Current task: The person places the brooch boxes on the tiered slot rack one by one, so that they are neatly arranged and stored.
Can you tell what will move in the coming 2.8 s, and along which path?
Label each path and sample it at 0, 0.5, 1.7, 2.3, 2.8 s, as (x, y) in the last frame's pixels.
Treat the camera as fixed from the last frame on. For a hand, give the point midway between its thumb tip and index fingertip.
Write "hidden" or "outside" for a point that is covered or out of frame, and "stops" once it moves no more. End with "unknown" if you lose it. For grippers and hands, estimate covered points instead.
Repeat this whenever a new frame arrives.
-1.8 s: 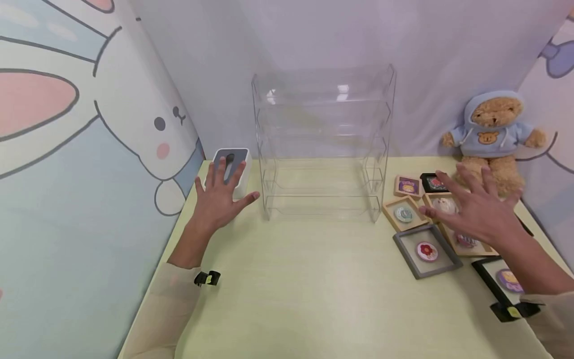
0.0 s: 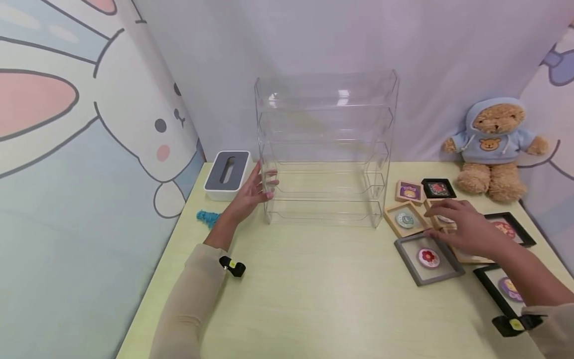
gray frame box with red flower brooch: (429, 258) (429, 258) (427, 254) (426, 240) (427, 208)
right hand: (431, 227) (431, 240) (437, 236) (445, 223) (451, 195)

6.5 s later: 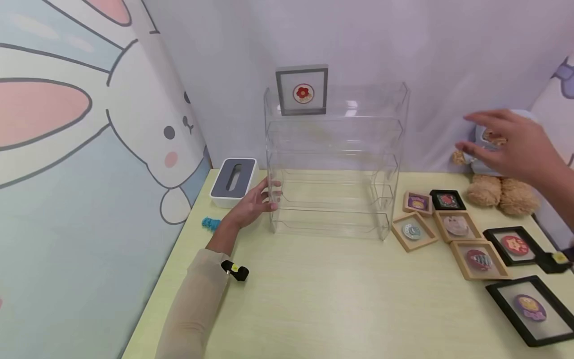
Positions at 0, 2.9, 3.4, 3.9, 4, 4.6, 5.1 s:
large black frame box with purple brooch: (530, 308) hidden hidden hidden (484, 231) (456, 187) (445, 128)

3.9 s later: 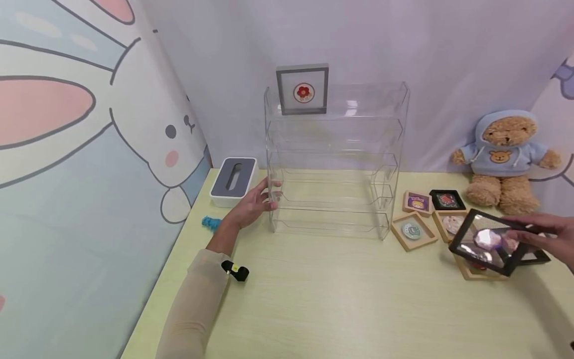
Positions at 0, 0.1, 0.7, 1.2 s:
large black frame box with purple brooch: hidden (483, 231) (456, 186) (445, 128)

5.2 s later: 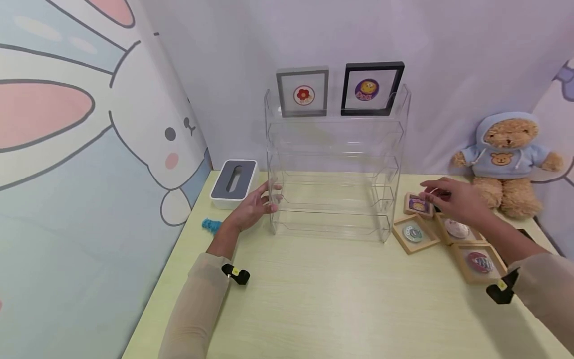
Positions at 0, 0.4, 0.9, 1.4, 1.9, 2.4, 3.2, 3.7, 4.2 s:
small wooden box with purple brooch: (418, 204) (418, 204) (418, 205) (418, 205) (417, 197) (423, 190) (439, 162) (416, 139) (344, 128)
right hand: (428, 192) (430, 200) (431, 197) (430, 197) (430, 188) (438, 182) (460, 154) (436, 127) (359, 115)

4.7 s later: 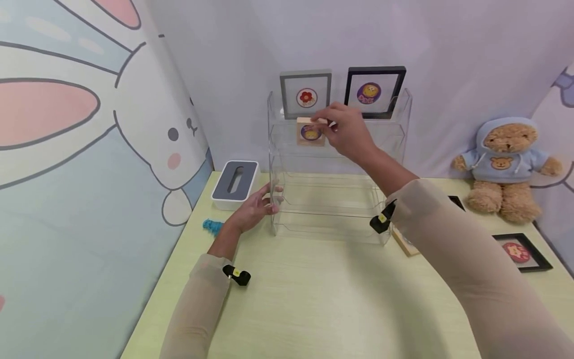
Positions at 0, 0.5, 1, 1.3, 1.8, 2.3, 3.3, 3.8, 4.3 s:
small black box with red-green brooch: (457, 201) (457, 201) (457, 201) (457, 201) (457, 201) (457, 201) (445, 206) (440, 201) (438, 199)

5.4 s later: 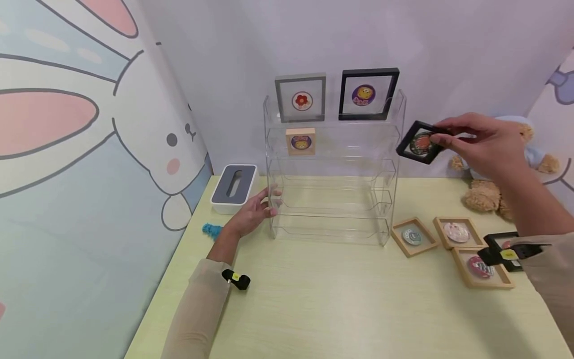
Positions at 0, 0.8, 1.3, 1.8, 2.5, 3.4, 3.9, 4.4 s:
small black box with red-green brooch: (422, 143) (357, 134) (354, 141) stops
right hand: (443, 131) (364, 123) (362, 130) (367, 128) (436, 147) (417, 218) (412, 222) (422, 213)

